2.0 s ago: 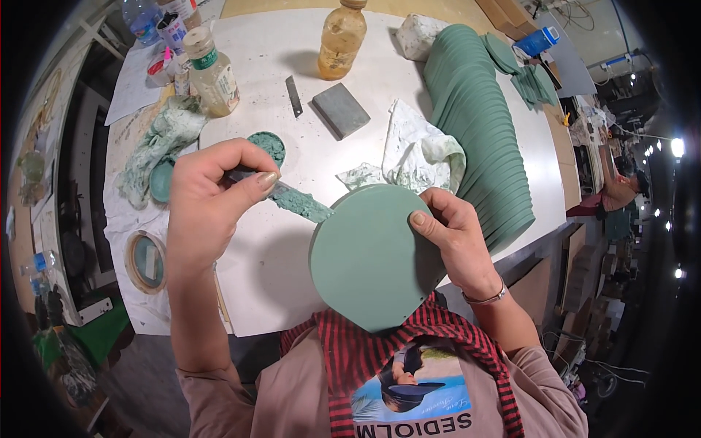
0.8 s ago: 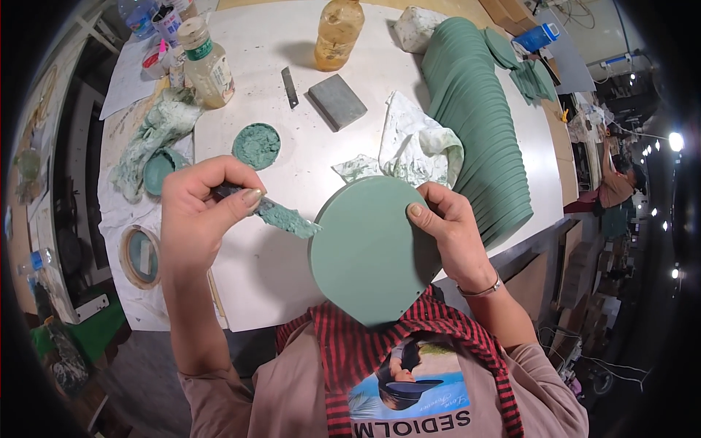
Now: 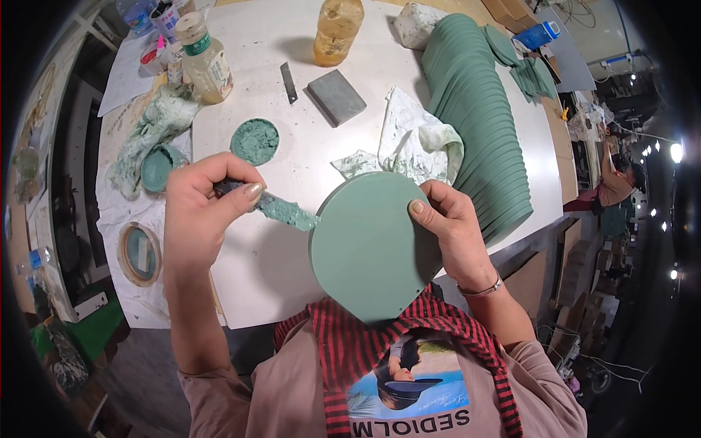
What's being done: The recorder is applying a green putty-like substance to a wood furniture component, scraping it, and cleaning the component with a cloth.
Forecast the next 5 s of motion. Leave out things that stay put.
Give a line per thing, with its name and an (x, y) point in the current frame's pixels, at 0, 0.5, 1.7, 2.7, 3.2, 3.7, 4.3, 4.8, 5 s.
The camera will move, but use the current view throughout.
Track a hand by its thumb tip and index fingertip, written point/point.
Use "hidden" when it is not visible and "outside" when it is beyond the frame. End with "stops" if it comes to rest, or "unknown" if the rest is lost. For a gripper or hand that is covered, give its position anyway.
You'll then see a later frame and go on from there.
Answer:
green arched wooden panel: (376, 245) (377, 245) (378, 237) (379, 219) (378, 221) (380, 217) (379, 215) stops
right hand: (410, 202)/(410, 211) (411, 201)/(410, 211) (419, 199)/(416, 206) (427, 188)/(420, 194) (428, 192)/(417, 195) stops

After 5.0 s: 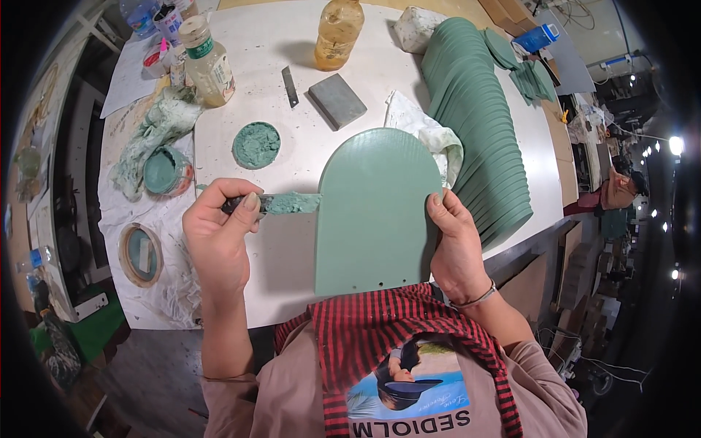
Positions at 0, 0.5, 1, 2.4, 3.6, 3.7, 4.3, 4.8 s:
green arched wooden panel: (377, 214) (377, 216) (378, 219) (377, 228) (453, 289) (453, 291) (457, 268) (453, 268)
putty-covered knife: (274, 204) (277, 208) (271, 202) (270, 196) (246, 155) stops
green-stained white cloth: (424, 128) (424, 128) (424, 128) (424, 128) (535, 241) (526, 240) (499, 219) (475, 211)
left hand: (256, 195)/(256, 189) (256, 199)/(256, 194) (254, 196)/(255, 190) (251, 182)/(253, 181) (494, 245)/(502, 241) (491, 248)/(499, 245) (462, 223)/(465, 216) (446, 215)/(440, 214)

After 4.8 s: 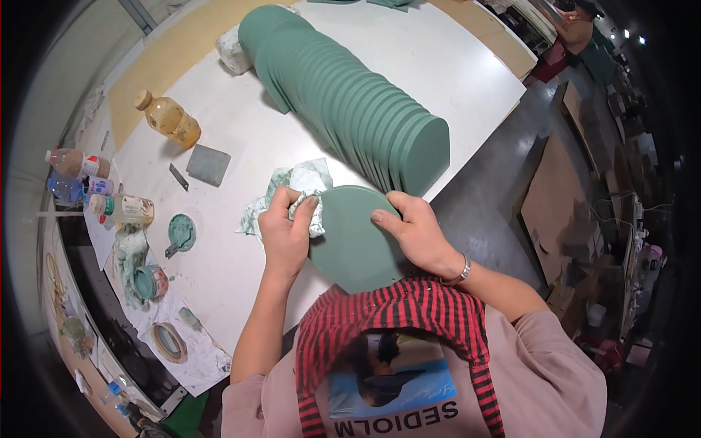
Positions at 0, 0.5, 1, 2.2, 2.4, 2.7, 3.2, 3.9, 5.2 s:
green arched wooden panel: (360, 239) (376, 231) (367, 228) (360, 248) (357, 238) (343, 268) (367, 208) (326, 202) (267, 210)
green-stained white cloth: (288, 194) (286, 208) (288, 218) (289, 211) (285, 214) (273, 218) (294, 228) (256, 183) (256, 183)
left hand: (311, 199)/(304, 203) (324, 217)/(320, 223) (317, 229)/(306, 242) (310, 230)/(300, 233) (303, 233)/(295, 239) (363, 189)/(344, 185) (320, 242)/(313, 244) (269, 213)/(283, 200) (211, 210)/(217, 193)
right hand: (372, 215)/(393, 219) (406, 207)/(402, 215) (389, 189)/(386, 197) (368, 223)/(374, 223) (369, 211)/(376, 208) (339, 234)/(360, 227) (397, 183)/(393, 183) (362, 179)/(356, 177) (325, 238)/(312, 211)

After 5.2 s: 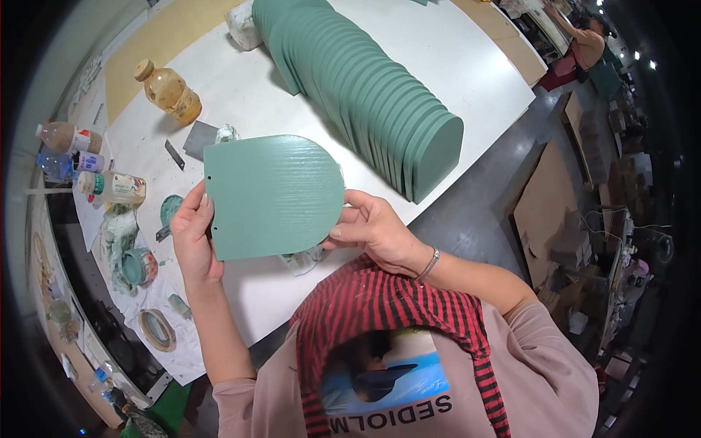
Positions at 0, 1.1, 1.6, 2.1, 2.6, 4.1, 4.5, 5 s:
green arched wooden panel: (272, 198) (279, 207) (309, 234) (321, 230) (333, 233) stops
dark metal scraper blade: hidden hidden hidden hidden hidden (287, 212) (332, 198) (328, 192)
left hand: (210, 196)/(217, 176) (219, 201)/(225, 183) (254, 214)/(262, 195) (267, 216)/(276, 198) (223, 236)/(224, 232) (286, 201)/(292, 185) (330, 210)/(335, 194) (326, 205)/(327, 200)
right hand: (333, 231)/(320, 201) (335, 234)/(324, 218) (338, 196)/(334, 183) (353, 213)/(335, 203) (366, 233)/(349, 211) (352, 232)/(338, 215) (355, 238)/(339, 215) (352, 239)/(341, 217)

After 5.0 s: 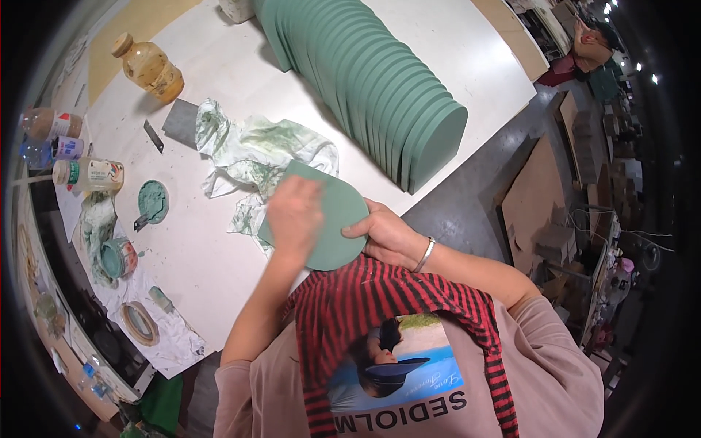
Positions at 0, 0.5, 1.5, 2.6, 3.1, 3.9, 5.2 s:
green arched wooden panel: (324, 219) (324, 220) (347, 213) (412, 278) (481, 162) (453, 152) (453, 153)
green-stained white cloth: (259, 154) (259, 154) (242, 139) (234, 172) stops
dark metal scraper blade: (319, 179) (314, 172) (196, 213) stops
left hand: (317, 192)/(318, 186) (321, 189)/(319, 186) (269, 179)/(267, 158) (360, 221)/(357, 199) (397, 193)/(395, 186) (400, 191)/(377, 172) (373, 184)/(350, 169)
right hand: (343, 230)/(332, 205) (343, 231)/(332, 205) (366, 208)/(355, 186) (405, 230)/(387, 227) (470, 146)/(467, 127) (437, 160)/(438, 111) (456, 113)/(447, 109)

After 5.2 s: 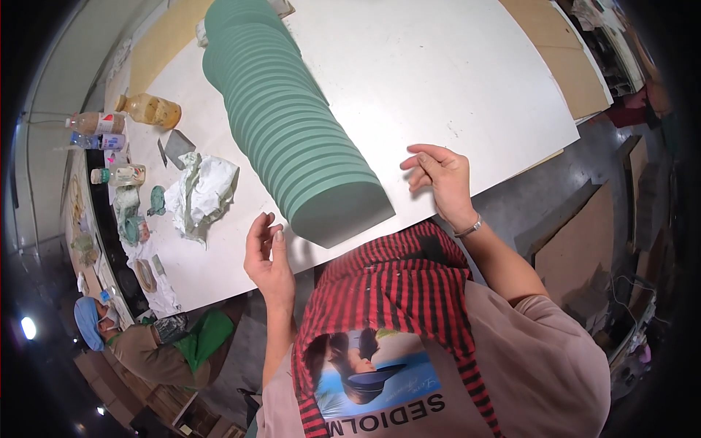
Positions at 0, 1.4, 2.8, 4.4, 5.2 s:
green-stained white cloth: (202, 193) (238, 205) (390, 100) (390, 100) (293, 127)
long stack of green arched panels: (282, 118) (282, 118) (276, 108) (260, 95) (260, 95)
left hand: (277, 232)/(263, 214) (173, 221)/(210, 182) (249, 137)/(264, 124) (221, 95)/(214, 88) (253, 160)/(250, 118)
right hand: (416, 159)/(407, 152) (266, 213)/(234, 153) (323, 118)/(340, 104) (329, 69)/(342, 36) (327, 213)/(346, 128)

